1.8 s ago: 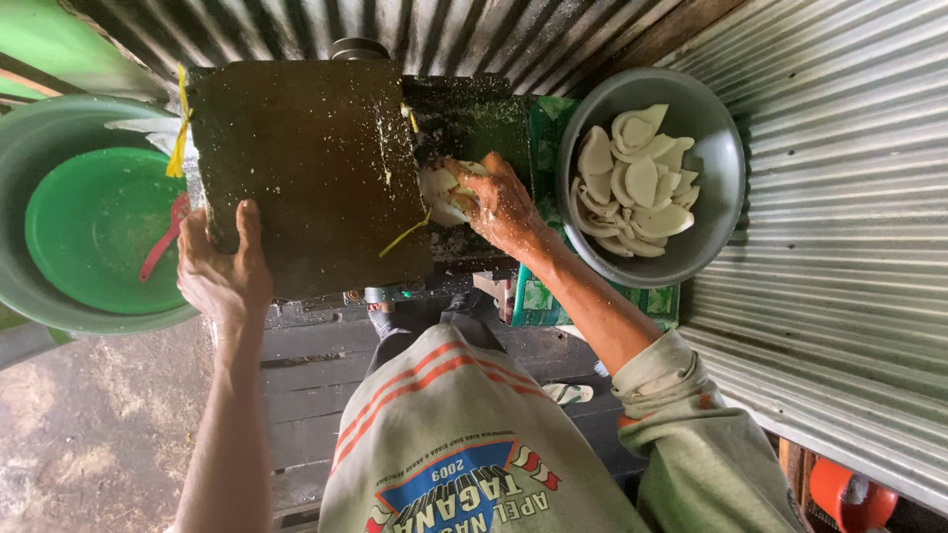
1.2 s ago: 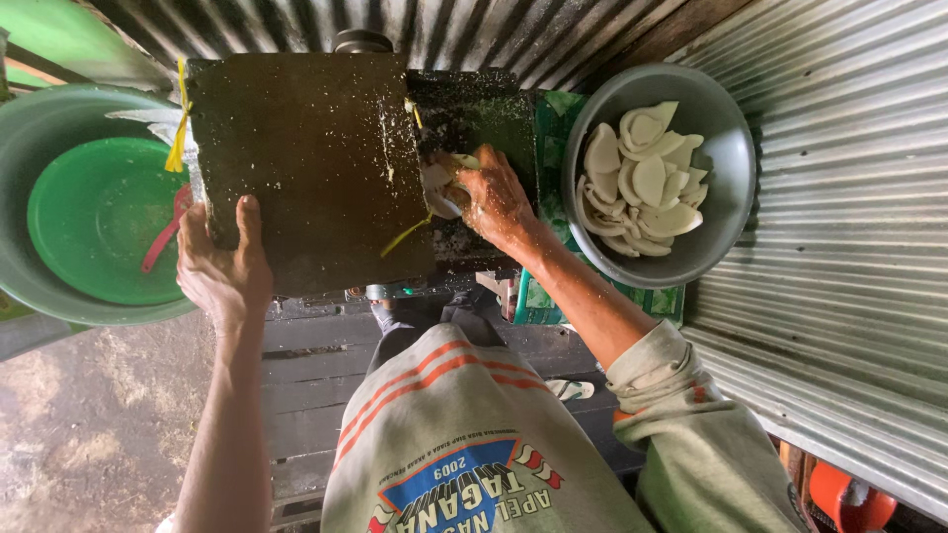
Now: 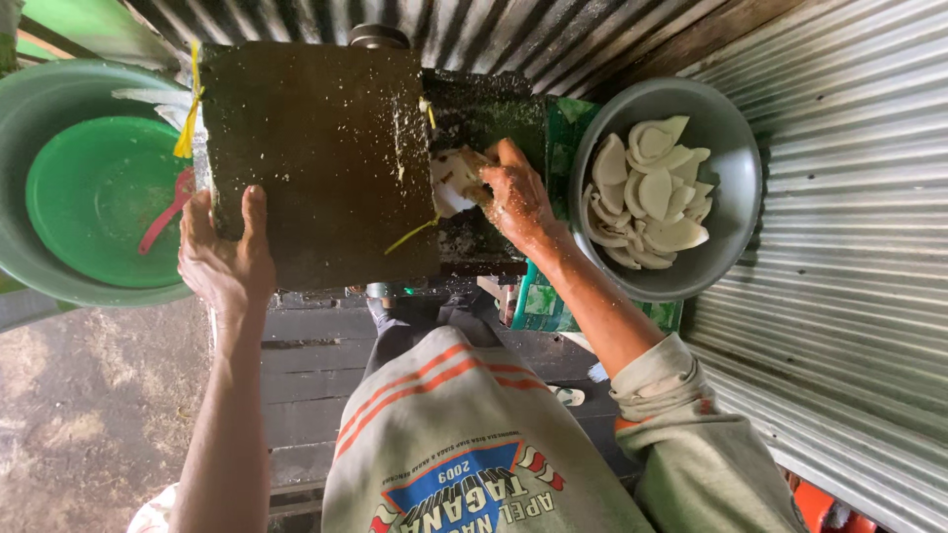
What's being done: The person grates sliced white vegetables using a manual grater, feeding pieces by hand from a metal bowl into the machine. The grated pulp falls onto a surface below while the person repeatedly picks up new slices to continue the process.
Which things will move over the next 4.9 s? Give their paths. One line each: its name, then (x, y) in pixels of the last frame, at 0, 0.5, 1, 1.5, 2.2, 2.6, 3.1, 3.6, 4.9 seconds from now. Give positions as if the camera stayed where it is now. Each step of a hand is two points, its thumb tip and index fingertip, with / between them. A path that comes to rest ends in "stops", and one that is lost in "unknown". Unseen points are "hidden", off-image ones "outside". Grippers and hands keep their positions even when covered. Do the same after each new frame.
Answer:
right hand: (466, 196)/(479, 177) (483, 150)/(488, 164) (480, 164)/(485, 148) (474, 166)/(477, 167) (484, 193)/(476, 180) (472, 194)/(485, 159) (473, 195)/(475, 154) (471, 190)/(472, 149) (461, 200)/(474, 154)

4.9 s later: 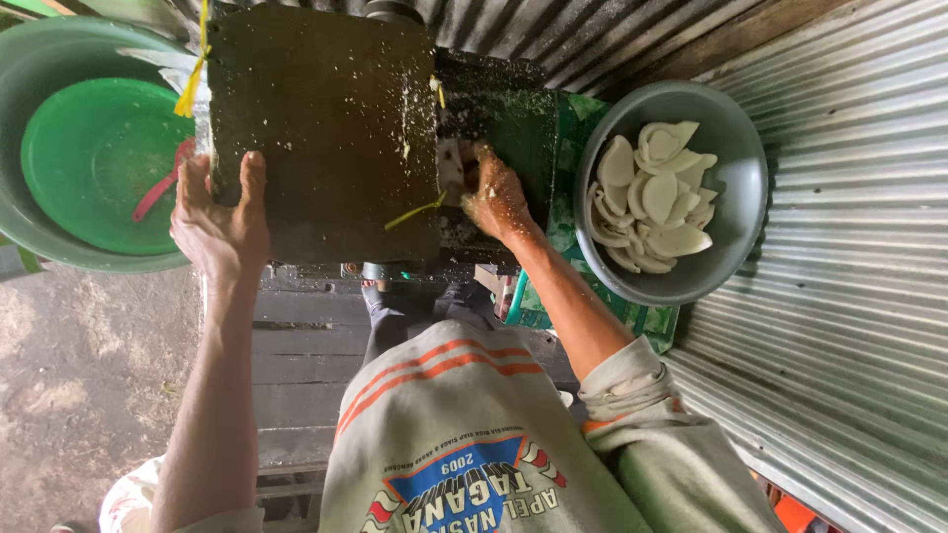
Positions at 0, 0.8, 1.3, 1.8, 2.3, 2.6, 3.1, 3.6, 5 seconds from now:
white coconut slices (first handful): (455, 169) (456, 176) (453, 176) (448, 174) (448, 171) (447, 170) (444, 177) (446, 156) (438, 158)
right hand: (466, 191)/(482, 144) (466, 165)/(456, 158) (467, 181)/(466, 162) (482, 181)/(478, 183) (474, 170)/(463, 165) (476, 168)/(467, 169) (468, 178)/(462, 158) (457, 174)/(456, 162) (476, 162)/(466, 163)

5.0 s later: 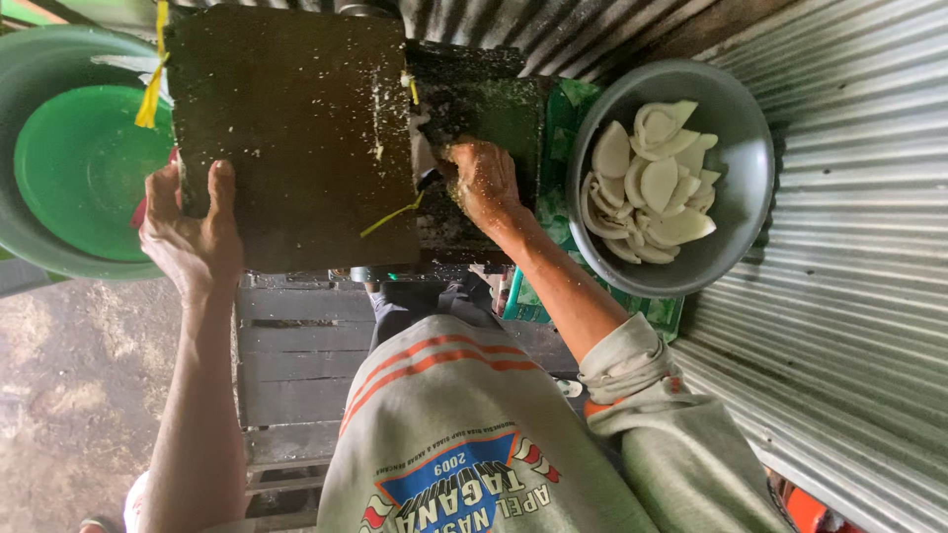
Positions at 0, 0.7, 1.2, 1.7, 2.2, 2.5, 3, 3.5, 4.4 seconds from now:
left hand: (219, 167)/(192, 175) (216, 172)/(190, 187) (220, 175)/(196, 184) (218, 174)/(198, 193) (220, 179)/(196, 185) (219, 174)/(191, 183) (223, 169)/(198, 179) (142, 168)/(158, 160) (243, 159)/(216, 158)
right hand: (464, 160)/(455, 161) (456, 148)/(453, 135) (457, 148)/(448, 146) (460, 150)/(458, 159) (458, 160)/(462, 168) (456, 157)/(455, 167) (452, 151)/(455, 166) (444, 140)/(450, 169) (606, 141)/(614, 136)

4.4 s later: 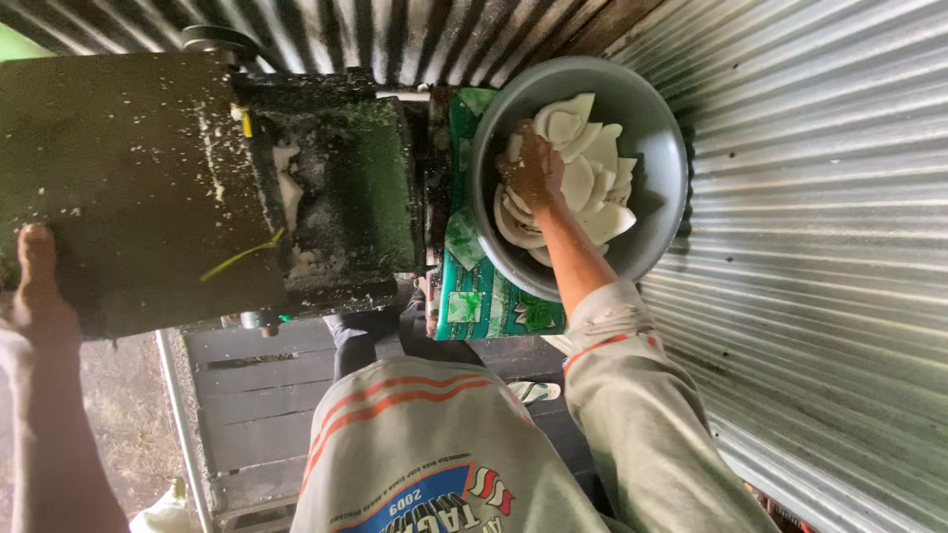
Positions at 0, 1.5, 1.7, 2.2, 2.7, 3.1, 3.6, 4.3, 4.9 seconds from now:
white coconut slices (second handful): (521, 148) (290, 210) (293, 209) (289, 207) (294, 209) (292, 219) (299, 165) (297, 170) (291, 179)
left hand: (36, 229)/(21, 229) (16, 239)/outside (15, 236)/(6, 250) (20, 241)/(6, 251) (18, 249)/(5, 251) (16, 238)/(7, 255) (17, 240)/outside (16, 241)/outside (23, 234)/(13, 261)
right hand: (504, 142)/(514, 134) (314, 237)/(292, 190) (315, 237)/(295, 193) (316, 239)/(288, 200) (330, 236)/(313, 216) (305, 245)/(288, 197) (321, 188)/(316, 150) (329, 195)/(323, 173) (311, 194)/(290, 152)

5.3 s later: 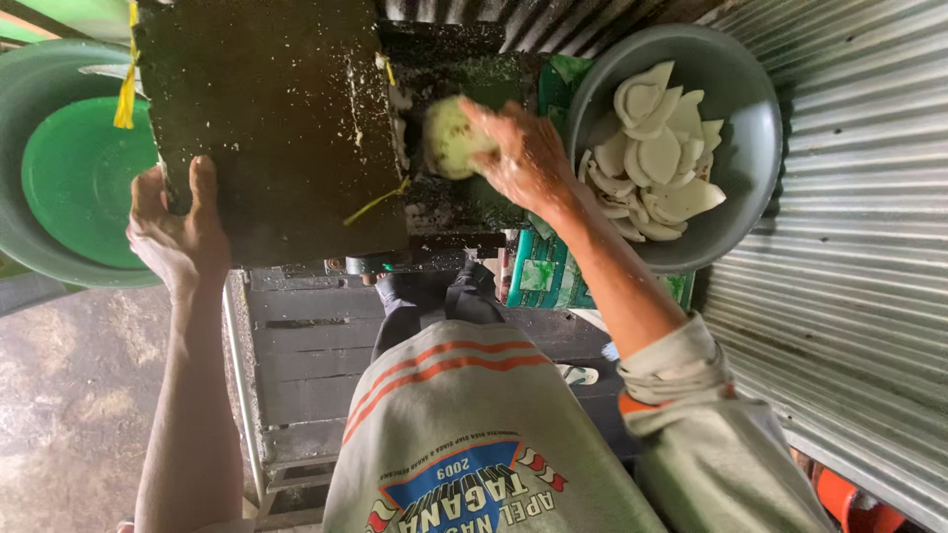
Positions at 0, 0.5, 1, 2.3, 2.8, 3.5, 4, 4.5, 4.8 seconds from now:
white coconut slices (second handful): (455, 136) (428, 184) (447, 124) (415, 148) (411, 146) (417, 154) (414, 149) (415, 152) (424, 155)
right hand: (468, 157)/(465, 102) (445, 214)/(447, 176) (455, 150)/(452, 109) (448, 151)/(443, 147) (439, 169)/(431, 155) (450, 147)/(449, 151) (439, 165)/(445, 159) (448, 172)/(462, 130) (452, 154)/(440, 114)

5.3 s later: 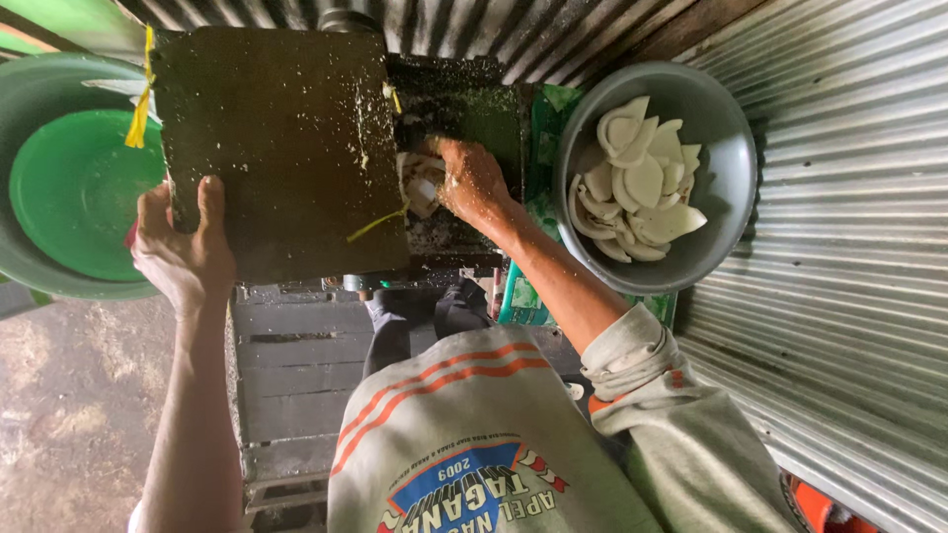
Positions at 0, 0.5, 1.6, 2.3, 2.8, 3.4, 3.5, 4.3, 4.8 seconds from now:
right hand: (428, 178)/(436, 151) (435, 172)/(433, 130) (436, 171)/(427, 157) (439, 165)/(437, 163) (430, 178)/(426, 164) (438, 173)/(428, 163) (440, 169)/(428, 160) (438, 168)/(426, 163) (450, 168)/(437, 163)

